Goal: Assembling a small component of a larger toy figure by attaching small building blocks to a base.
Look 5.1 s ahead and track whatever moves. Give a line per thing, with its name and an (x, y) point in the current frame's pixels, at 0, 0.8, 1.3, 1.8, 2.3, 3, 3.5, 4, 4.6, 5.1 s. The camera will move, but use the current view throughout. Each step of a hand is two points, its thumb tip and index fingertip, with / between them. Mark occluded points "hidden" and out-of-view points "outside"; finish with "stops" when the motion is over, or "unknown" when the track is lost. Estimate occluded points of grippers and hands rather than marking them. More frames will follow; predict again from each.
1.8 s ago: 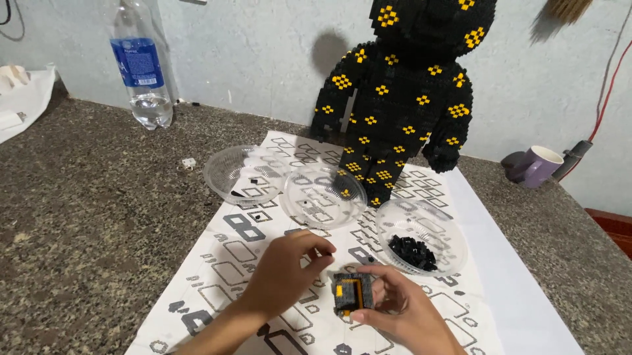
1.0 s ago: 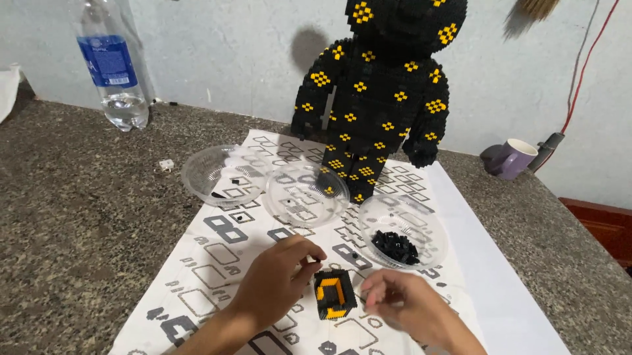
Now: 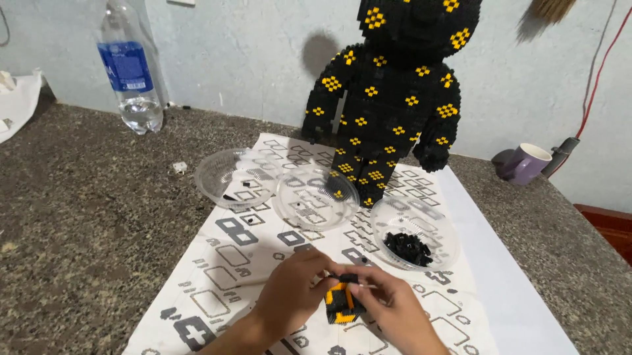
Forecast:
small white plastic hammer: (253, 283) (253, 283) (253, 283) (253, 283) (313, 274) (343, 278) (343, 277) (343, 266) (309, 254) (312, 275)
left hand: (335, 283)/(335, 275) (342, 289)/(339, 283) (339, 289)/(338, 285) (341, 288)/(338, 283) (314, 275)/(302, 268) (331, 282)/(334, 279) (332, 281)/(338, 277) (333, 272)/(338, 264) (302, 254)/(303, 252) (307, 271)/(308, 276)
right hand: (351, 288)/(340, 274) (356, 300)/(354, 280) (353, 298)/(353, 279) (352, 300)/(353, 275) (349, 301)/(342, 273) (352, 300)/(345, 275) (354, 296)/(348, 274) (354, 340)/(347, 277) (370, 285)/(365, 269) (367, 302)/(360, 287)

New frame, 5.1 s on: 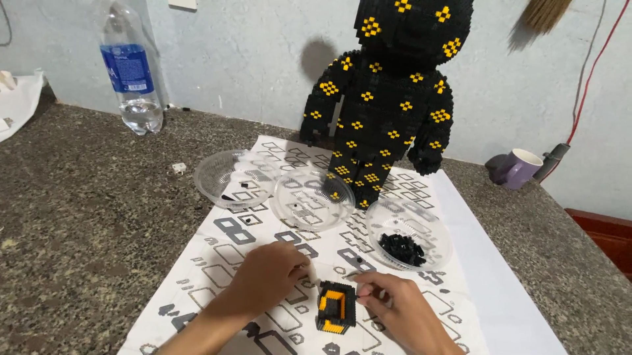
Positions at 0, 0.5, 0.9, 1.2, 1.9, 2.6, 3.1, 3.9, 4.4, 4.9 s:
black and yellow block assembly: (336, 307) (336, 307) (336, 307) (336, 307) (341, 295) stops
small white plastic hammer: (310, 275) (253, 284) (253, 284) (253, 284) hidden hidden hidden hidden hidden hidden
tiny black brick: (359, 298) (354, 275) (349, 278) (341, 270) hidden hidden hidden hidden hidden hidden
left hand: (305, 271)/(306, 276) (346, 286)/(350, 270) (345, 282)/(350, 274) (333, 268)/(337, 264) (331, 275)/(330, 271) (335, 281)/(331, 275) (332, 281)/(330, 276) (332, 278)/(329, 274) (328, 280)/(331, 276) (324, 286)/(332, 276)
right hand: (364, 302)/(357, 287) (366, 281)/(367, 252) (360, 287)/(363, 254) (347, 293)/(347, 270) (337, 323)/(336, 270) (339, 321)/(338, 267) stops

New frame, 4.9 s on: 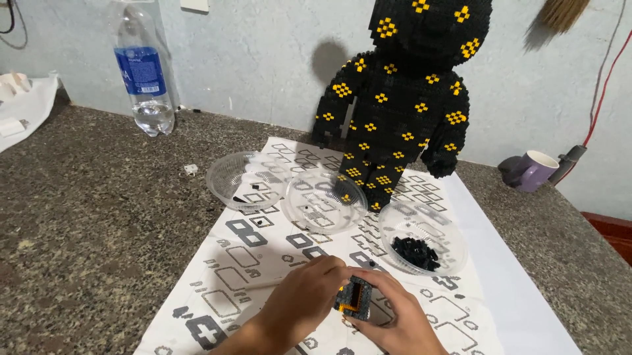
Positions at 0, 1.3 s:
left hand: (337, 288)/(345, 279) (316, 281)/(310, 268)

